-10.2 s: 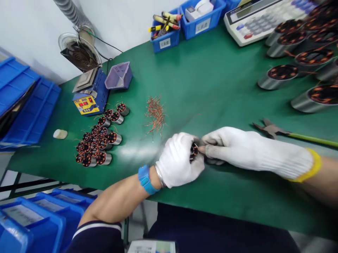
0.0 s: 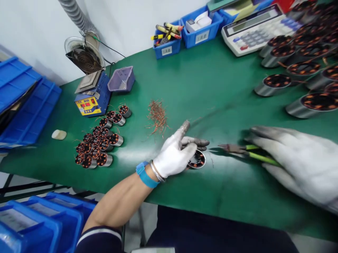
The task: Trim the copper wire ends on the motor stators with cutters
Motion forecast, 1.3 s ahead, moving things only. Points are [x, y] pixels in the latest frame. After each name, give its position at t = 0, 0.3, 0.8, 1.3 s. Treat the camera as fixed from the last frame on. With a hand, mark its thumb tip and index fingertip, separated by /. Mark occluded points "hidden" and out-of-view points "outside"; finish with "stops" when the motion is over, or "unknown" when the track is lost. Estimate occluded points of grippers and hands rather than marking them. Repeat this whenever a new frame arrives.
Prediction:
green-handled wire cutters: [247, 152] [243, 147] [227, 145] [231, 145]
right hand: [260, 157]/[248, 144] [255, 155]/[236, 134] [245, 149]/[225, 135] [243, 149]/[227, 135]

